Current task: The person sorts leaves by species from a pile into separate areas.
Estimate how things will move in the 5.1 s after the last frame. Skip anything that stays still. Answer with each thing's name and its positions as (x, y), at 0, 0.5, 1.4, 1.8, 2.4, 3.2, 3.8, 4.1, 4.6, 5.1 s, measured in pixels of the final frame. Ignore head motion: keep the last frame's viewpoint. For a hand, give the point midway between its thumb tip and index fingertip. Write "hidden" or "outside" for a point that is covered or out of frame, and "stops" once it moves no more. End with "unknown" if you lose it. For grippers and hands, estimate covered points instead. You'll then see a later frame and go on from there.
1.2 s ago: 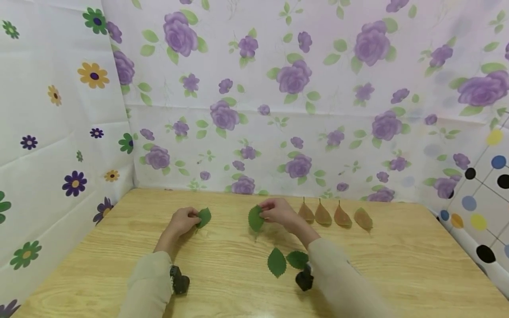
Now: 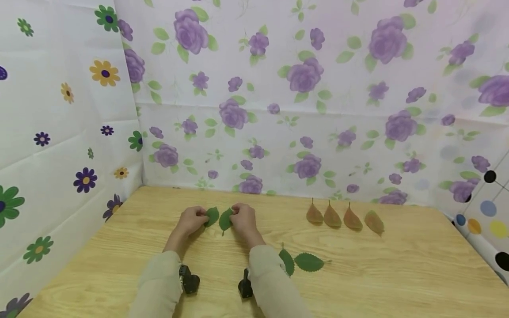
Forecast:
left hand: (206, 216) (206, 216) (207, 218) (208, 217) (208, 217) (207, 214) (235, 218) (270, 248) (280, 261) (282, 261)
right hand: (230, 212) (227, 204) (259, 223) (290, 254) (306, 261) stops

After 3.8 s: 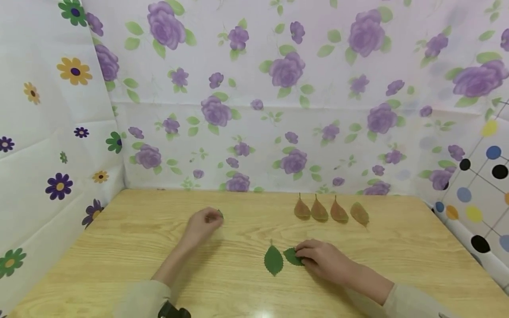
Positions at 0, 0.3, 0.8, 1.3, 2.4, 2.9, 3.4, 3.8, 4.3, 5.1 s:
broad serrated green leaf: (274, 260) (274, 260) (274, 255) (275, 252) (266, 239) (240, 224) (234, 224) stops
left hand: (221, 218) (258, 246) (268, 258) (270, 258) (258, 236) (233, 224) (226, 223) stops

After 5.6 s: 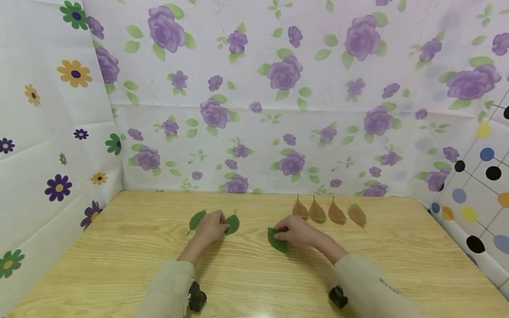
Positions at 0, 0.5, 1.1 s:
dark green serrated leaf: (278, 239) (257, 223) (252, 221)
right hand: (272, 236) (254, 214) (250, 212)

